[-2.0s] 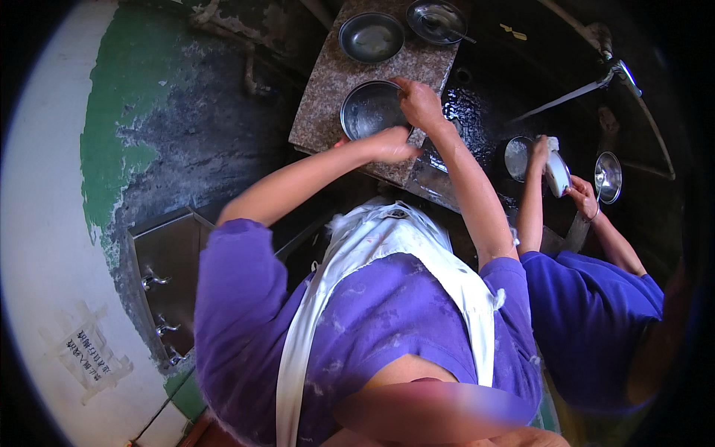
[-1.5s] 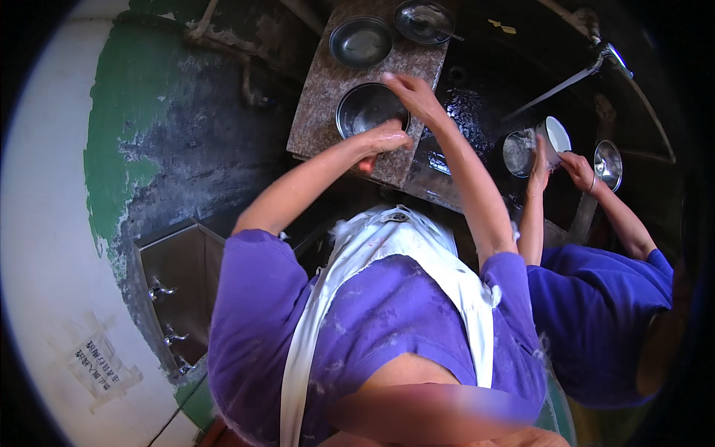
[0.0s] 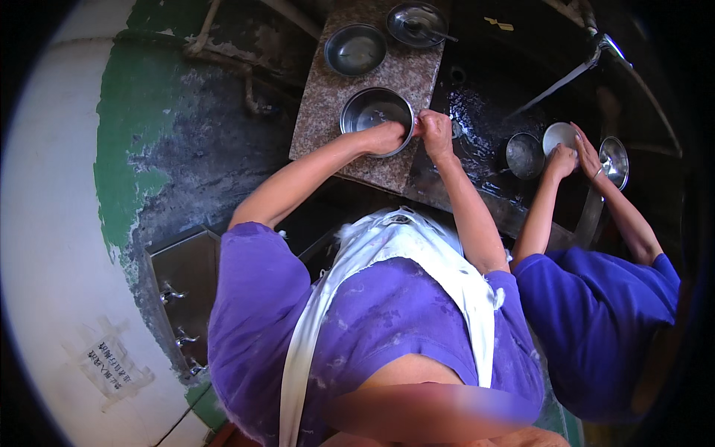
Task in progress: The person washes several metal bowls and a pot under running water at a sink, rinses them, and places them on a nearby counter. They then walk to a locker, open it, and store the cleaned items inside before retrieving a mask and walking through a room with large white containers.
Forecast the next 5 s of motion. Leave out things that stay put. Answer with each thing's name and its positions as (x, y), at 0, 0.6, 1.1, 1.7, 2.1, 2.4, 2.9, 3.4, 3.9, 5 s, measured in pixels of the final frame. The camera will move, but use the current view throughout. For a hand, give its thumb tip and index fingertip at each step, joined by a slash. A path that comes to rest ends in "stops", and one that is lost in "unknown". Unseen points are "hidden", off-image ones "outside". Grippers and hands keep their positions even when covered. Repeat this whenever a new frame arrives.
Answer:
steel pot with red handle: (377, 120) (378, 123) (380, 124) (384, 123) (389, 122) (421, 119) (470, 129) (484, 128) (461, 131) (389, 117)
left hand: (407, 142)/(412, 132) (389, 142)/(383, 131) (407, 130)/(392, 114) (395, 134)/(389, 127) (412, 128)/(411, 123) (441, 133)/(439, 125) (401, 111)/(402, 107) (382, 116)/(385, 112) (402, 110)/(408, 108) (405, 144)/(404, 118)
right hand: (424, 116)/(416, 128) (426, 114)/(419, 130) (427, 118)/(421, 131) (422, 127)/(421, 142) (411, 145)/(425, 155) (449, 140)/(443, 149) (468, 118)/(475, 120) (477, 109)/(489, 114) (486, 179)/(485, 177) (426, 137)/(423, 143)

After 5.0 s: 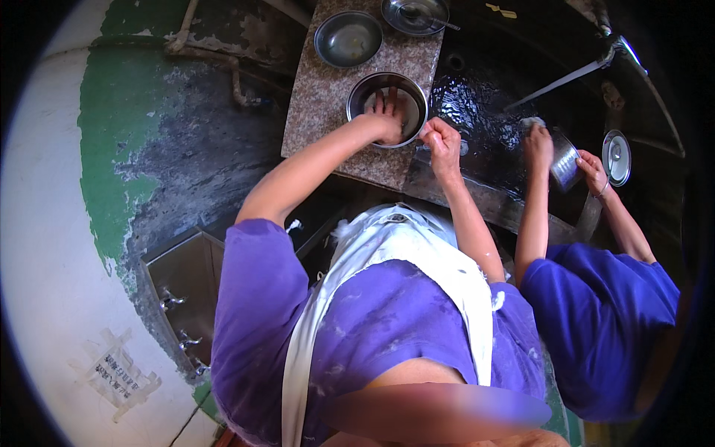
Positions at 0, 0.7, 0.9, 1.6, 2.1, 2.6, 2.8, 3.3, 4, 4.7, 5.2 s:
steel pot with red handle: (387, 110) (387, 110) (386, 106) (395, 100) (404, 70) (433, 66) (440, 68) (440, 96) (441, 84) (463, 88) (476, 117)
left hand: (404, 137)/(402, 109) (380, 135)/(379, 118) (395, 84)/(406, 87) (430, 127)/(425, 125) (423, 131)/(416, 87) (452, 136)/(446, 89) (458, 141)/(447, 85) (413, 99)/(392, 54) (407, 77)/(399, 70) (393, 43)/(412, 45) (447, 59)/(437, 69)
right hand: (427, 132)/(423, 138) (430, 115)/(425, 122) (430, 109)/(425, 117) (440, 110)/(433, 118) (457, 96)/(444, 106) (480, 118)/(472, 123) (480, 120)/(470, 119) (480, 144)/(470, 149) (481, 127)/(469, 128) (497, 134)/(488, 139) (499, 148)/(487, 148)

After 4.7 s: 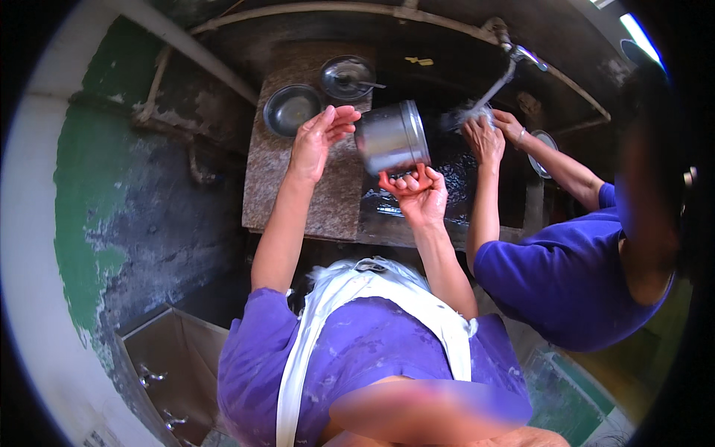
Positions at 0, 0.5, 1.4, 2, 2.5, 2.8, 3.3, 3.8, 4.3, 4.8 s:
steel pot with red handle: (392, 137) (408, 160) (414, 163) (417, 130) (418, 129) (440, 116) (463, 137) (456, 121) (451, 129) (416, 165)
metal spoon: (361, 83) (361, 83) (361, 83) (363, 86) (352, 61) (389, 95) (411, 96) (429, 98) (423, 103) (414, 99)
left hand: (332, 109)/(347, 109) (376, 116)/(369, 126) (389, 89)/(400, 94) (355, 77)/(347, 80) (355, 67)/(351, 72) (395, 87)/(398, 90) (467, 117)/(470, 111) (432, 96)/(432, 96) (429, 102)/(427, 101) (414, 106)/(421, 100)
right hand: (428, 168)/(421, 175) (432, 181)/(422, 184) (440, 185)/(430, 184) (438, 154)/(430, 155) (438, 151)/(428, 149) (454, 138)/(451, 134) (466, 156)/(461, 148) (449, 136)/(446, 139) (451, 146)/(447, 153) (419, 193)/(424, 194)

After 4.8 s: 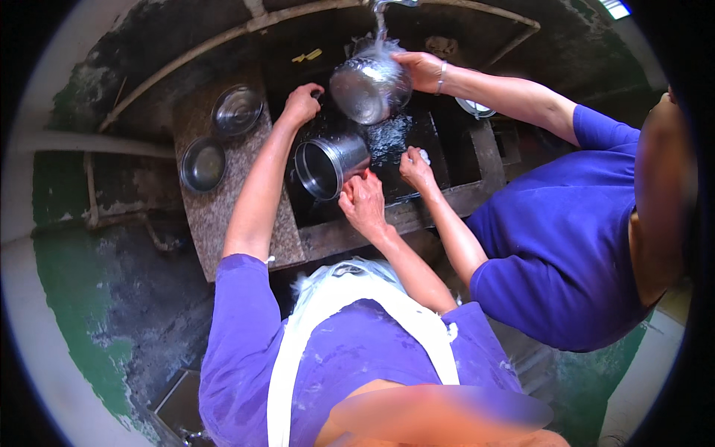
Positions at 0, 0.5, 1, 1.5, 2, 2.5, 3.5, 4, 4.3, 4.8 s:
steel pot with red handle: (332, 165) (346, 136) (331, 114) (350, 163) (358, 88) (335, 116) (236, 208) (228, 213) stops
steel pot lid: (237, 111) (237, 111) (237, 111) (237, 111) (237, 111) (237, 111) (237, 111) (301, 91) (348, 81) (305, 123)
metal spoon: (314, 96) (284, 97) (281, 64) (361, 76) (308, 59) (280, 101) (225, 219) stops
left hand: (315, 105)/(321, 95) (289, 89)/(289, 105) (286, 59)/(290, 67) (386, 61)/(387, 65) (305, 58)/(301, 55) (371, 105)/(371, 92) (198, 190)/(200, 176) (193, 269)/(193, 256) (212, 246)/(212, 234) (212, 241)/(212, 227)
right hand: (346, 192)/(352, 191) (347, 157)/(351, 152) (359, 137)/(351, 142) (385, 190)/(377, 197) (366, 106)/(366, 114) (350, 155)/(353, 151) (278, 202)/(278, 202) (308, 112)/(307, 107) (358, 97)/(362, 93) (306, 137)/(322, 108)

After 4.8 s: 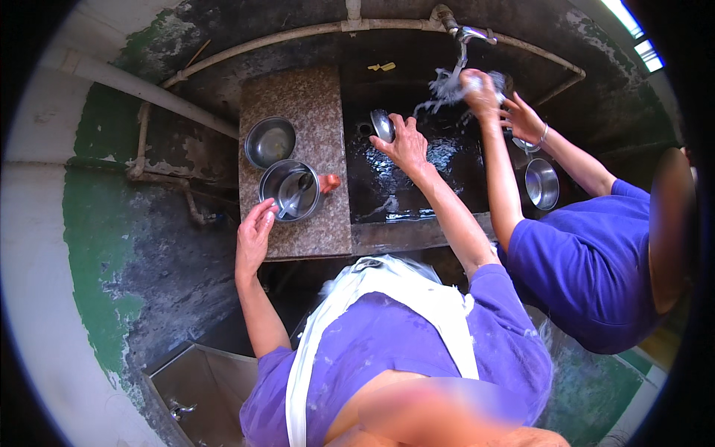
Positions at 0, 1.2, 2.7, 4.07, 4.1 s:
steel pot lid: (382, 125) (420, 121) (278, 192) stops
shallow steel bowl: (270, 142) (270, 142) (278, 143) (399, 139) (396, 140)
left hand: (272, 214)/(272, 202) (273, 221)/(273, 210) (271, 158)/(266, 157) (380, 146)/(370, 140) (377, 145)/(367, 138)
right hand: (377, 139)/(395, 116) (442, 115)/(433, 122) (295, 146)/(302, 140) (410, 157)/(411, 141) (408, 160)/(408, 144)

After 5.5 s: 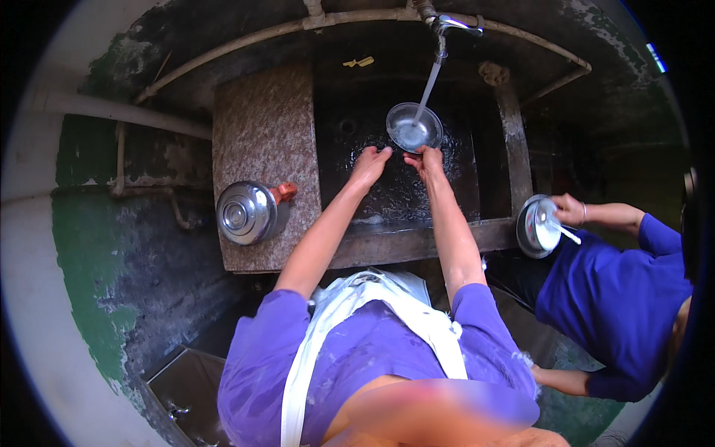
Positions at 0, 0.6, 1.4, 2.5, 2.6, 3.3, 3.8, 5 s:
shallow steel bowl: (414, 127) (410, 138) (414, 144) (410, 131) (411, 129) (407, 131) (401, 132) (422, 128)
left hand: (388, 149)/(377, 147) (393, 130)/(383, 135) (414, 145)/(417, 141) (403, 136)/(387, 135) (405, 131)/(393, 134) (390, 144)/(389, 152) (402, 122)/(383, 108) (426, 161)/(427, 146)
right hand: (418, 148)/(416, 141) (426, 153)/(433, 135) (398, 114)/(400, 114) (427, 139)/(423, 122) (427, 141)/(423, 121) (423, 143)/(419, 121) (419, 132)/(413, 135) (433, 126)/(422, 136)

